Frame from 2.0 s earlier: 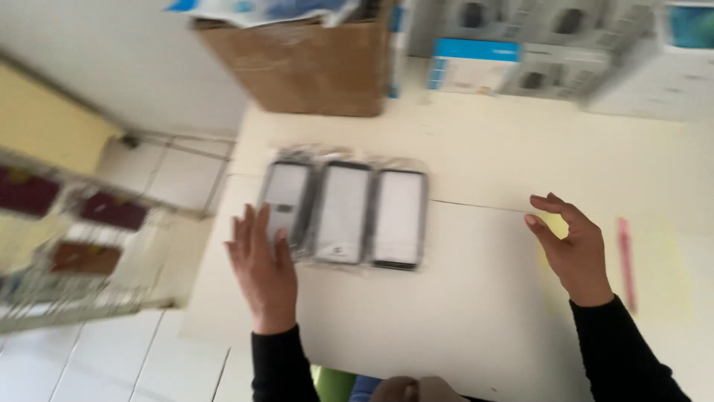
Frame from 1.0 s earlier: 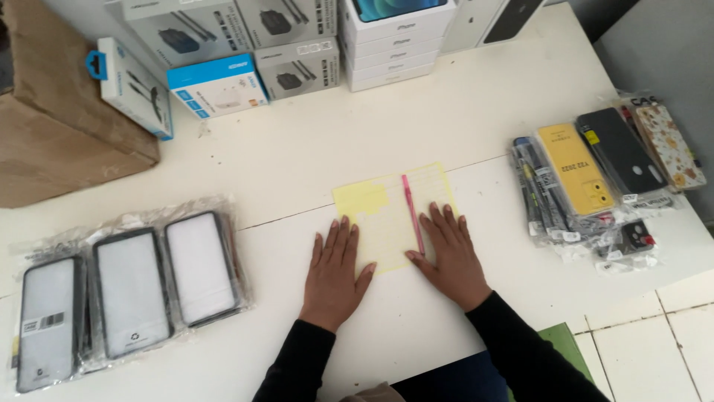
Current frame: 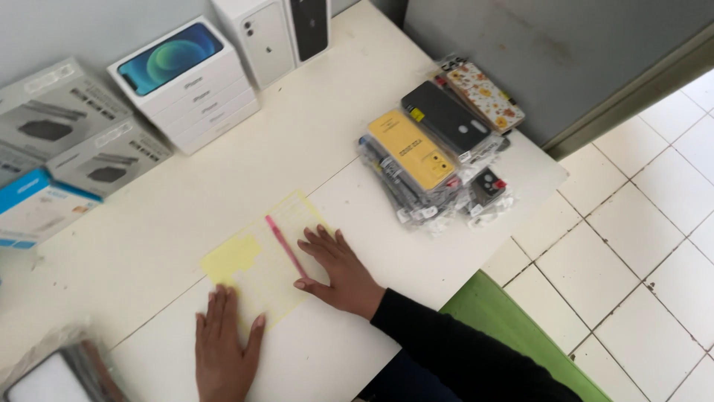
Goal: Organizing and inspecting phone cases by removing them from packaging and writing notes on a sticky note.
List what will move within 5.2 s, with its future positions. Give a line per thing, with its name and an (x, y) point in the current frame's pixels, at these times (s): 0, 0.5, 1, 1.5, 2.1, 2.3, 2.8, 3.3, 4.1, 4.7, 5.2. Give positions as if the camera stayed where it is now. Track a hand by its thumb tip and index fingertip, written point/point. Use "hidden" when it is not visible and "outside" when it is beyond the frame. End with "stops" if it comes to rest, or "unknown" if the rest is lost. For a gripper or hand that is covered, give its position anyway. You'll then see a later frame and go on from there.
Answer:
black phone case: (445, 116) (445, 116) (441, 113) (441, 109) (445, 107) (451, 103) (520, 81) (424, 174) (283, 361) (250, 308) (245, 315)
clear plastic case bag: (448, 121) (448, 121) (443, 117) (443, 112) (447, 109) (453, 105) (520, 88) (428, 185) (289, 373) (239, 308) (234, 309)
white foam insert: hidden hidden hidden hidden hidden hidden (519, 80) (426, 175) (278, 369) (243, 315) (239, 322)
left hand: (260, 322)/(230, 291) (300, 260)/(259, 233) (458, 155)/(431, 123) (456, 160)/(431, 128) (457, 160)/(430, 127) (459, 159)/(430, 127) (447, 157)/(429, 128) (412, 187)/(400, 161) (267, 378)/(260, 338) (253, 337)/(252, 324) (230, 342)/(243, 326)
right hand: (298, 285)/(300, 242) (460, 141)/(463, 125) (459, 117)/(467, 101) (444, 138)/(459, 108) (450, 131)/(464, 105) (456, 124)/(466, 105) (535, 106)/(535, 95) (469, 187)/(456, 177) (274, 317)/(262, 295) (288, 340)/(310, 319) (294, 325)/(294, 320)

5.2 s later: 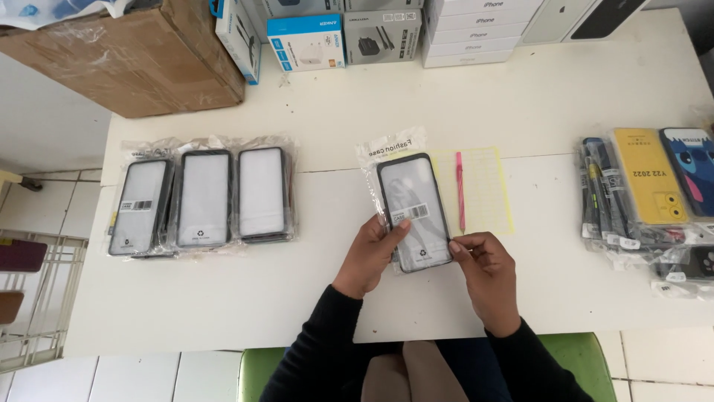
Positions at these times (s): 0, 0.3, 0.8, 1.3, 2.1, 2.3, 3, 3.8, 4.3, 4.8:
black phone case: (414, 212) (404, 207) (404, 206) (408, 204) (420, 225) (412, 226) (418, 241) (441, 269) (472, 242) (478, 242)
clear plastic case bag: (409, 202) (399, 200) (400, 204) (402, 203) (414, 216) (407, 218) (404, 214) (348, 184) (355, 189) (358, 210)
white foam insert: (414, 212) (404, 207) (404, 206) (408, 204) (420, 225) (412, 226) (418, 240) (441, 269) (472, 241) (478, 241)
left hand: (406, 221)/(414, 217) (395, 213)/(402, 207) (396, 212)/(393, 223) (402, 214)/(404, 218) (406, 217)/(408, 211) (388, 207)/(387, 228) (379, 196)/(389, 190) (332, 161)/(315, 142) (385, 209)/(399, 188) (426, 234)/(413, 196)
right hand: (454, 245)/(453, 242) (461, 264)/(455, 269) (429, 284)/(423, 271) (443, 263)/(443, 253) (441, 269)/(460, 273) (434, 275)/(455, 280) (440, 290)/(460, 280) (467, 312)/(474, 295) (490, 289)/(503, 274) (495, 289)/(507, 274)

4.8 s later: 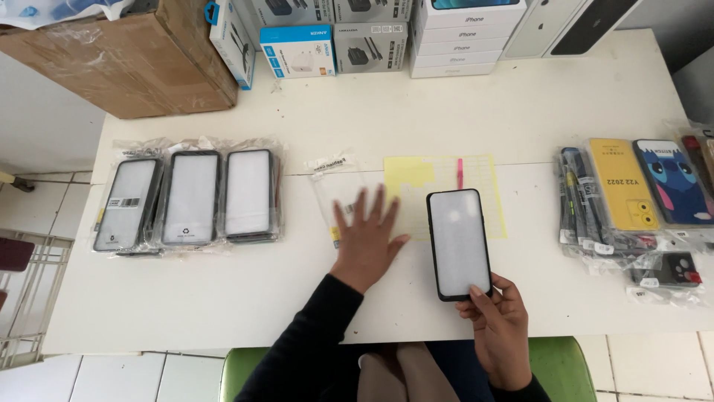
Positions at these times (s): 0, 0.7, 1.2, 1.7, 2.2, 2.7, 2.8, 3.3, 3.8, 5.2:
black phone case: (460, 245) (411, 231) (399, 239) (403, 245) (405, 239) (413, 245) (412, 245) (408, 242) (415, 245) (414, 243)
white foam insert: (460, 243) (411, 230) (399, 236) (405, 229) (455, 224) (489, 236) (494, 233) (421, 238) (415, 245) hidden
left hand: (409, 236)/(397, 199) (386, 259)/(349, 201) (387, 254)/(403, 247) (385, 249)/(404, 245) (384, 248)/(400, 239) (391, 251)/(405, 238) (390, 252)/(404, 238) (400, 257)/(406, 239) (403, 260)/(409, 241) (401, 252)/(408, 244)
right hand: (475, 291)/(487, 276) (434, 280)/(445, 262) (407, 298)/(403, 270) (426, 292)/(421, 280) (480, 259)/(497, 249) (521, 267)/(534, 258) (528, 264)/(542, 255) (436, 275)/(450, 282) (431, 272)/(451, 276) (423, 277)/(438, 256)

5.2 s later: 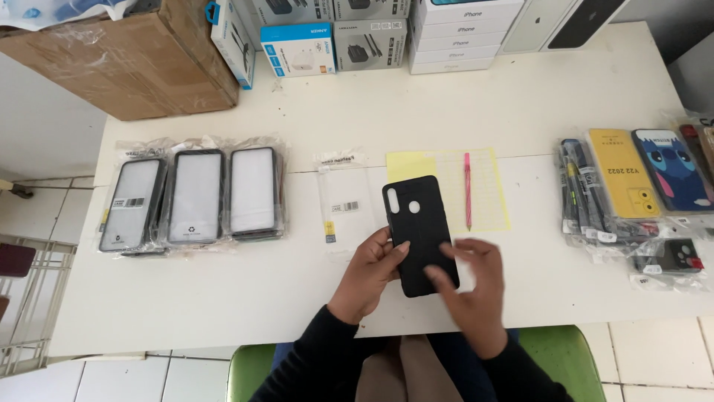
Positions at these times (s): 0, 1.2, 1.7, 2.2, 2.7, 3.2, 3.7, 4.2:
black phone case: (421, 236) (430, 228) (418, 242) (416, 244) (418, 239) (431, 250) (435, 286) (421, 253)
white foam insert: hidden (430, 226) (418, 240) (422, 232) (438, 236) (431, 250) (435, 286) (421, 253)
left hand: (408, 245)/(415, 237) (424, 252)/(421, 264) (400, 245)/(407, 257) (401, 245)/(412, 250) (409, 250)/(421, 241) (418, 260)/(425, 255) (416, 247)/(424, 236) (402, 232)/(407, 225)
right hand: (430, 269)/(445, 247) (422, 270)/(422, 260) (415, 298)/(420, 273) (450, 281)/(441, 258) (463, 264)/(477, 268) (450, 265)/(469, 255) (444, 237)/(441, 228) (434, 279)/(439, 270)

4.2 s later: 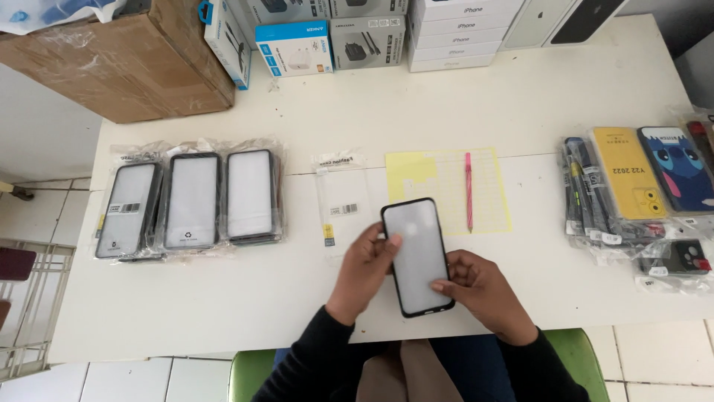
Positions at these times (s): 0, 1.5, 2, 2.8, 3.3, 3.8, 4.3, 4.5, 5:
black phone case: (418, 257) (367, 186) stops
clear plastic case bag: (343, 208) (323, 208) (413, 244) (406, 228) (352, 198) (351, 213) (345, 208) stops
white foam insert: (418, 257) (367, 186) stops
pink pen: (469, 192) (469, 192) (469, 192) (469, 192) (469, 192) (469, 192) (469, 169) (488, 137) (468, 167)
left hand: (399, 236)/(404, 229) (324, 244)/(320, 223) (392, 283)/(396, 251) (377, 250)/(366, 218) (335, 210)/(311, 182) (340, 222)/(345, 183) (437, 260)/(428, 220) (438, 261)/(429, 221) (443, 258)/(429, 222)
right hand: (432, 283)/(438, 274) (377, 207)/(390, 189) (406, 187)/(376, 174) (436, 167)/(433, 175) (378, 254)/(394, 225) (443, 223)/(456, 220) (473, 195)/(485, 213) (452, 161)/(460, 160) (441, 163)/(454, 176)

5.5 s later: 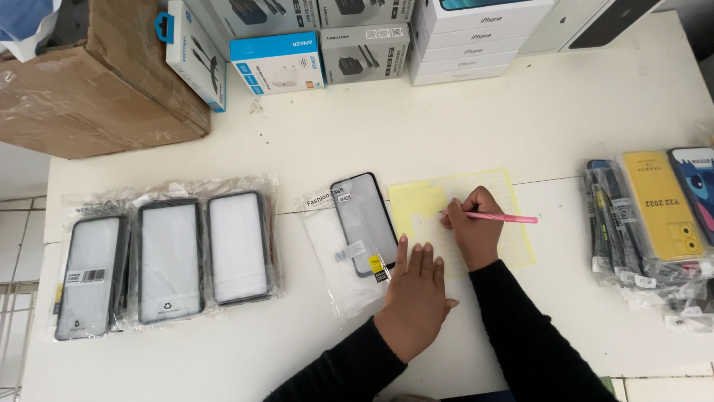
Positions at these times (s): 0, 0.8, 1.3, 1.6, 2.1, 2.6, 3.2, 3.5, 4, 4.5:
pink pen: (490, 217) (485, 226) (496, 214) (493, 212) (493, 215) (492, 213) (490, 214) (491, 213) (502, 187) (496, 197)
right hand: (455, 201)/(469, 215) (446, 196)/(460, 204) (454, 199)/(470, 215) (453, 198)/(469, 215) (456, 198)/(471, 215) (455, 199)/(472, 215) (458, 200)/(471, 215) (458, 202)/(474, 214) (480, 198)/(497, 185) (444, 222)/(451, 209)

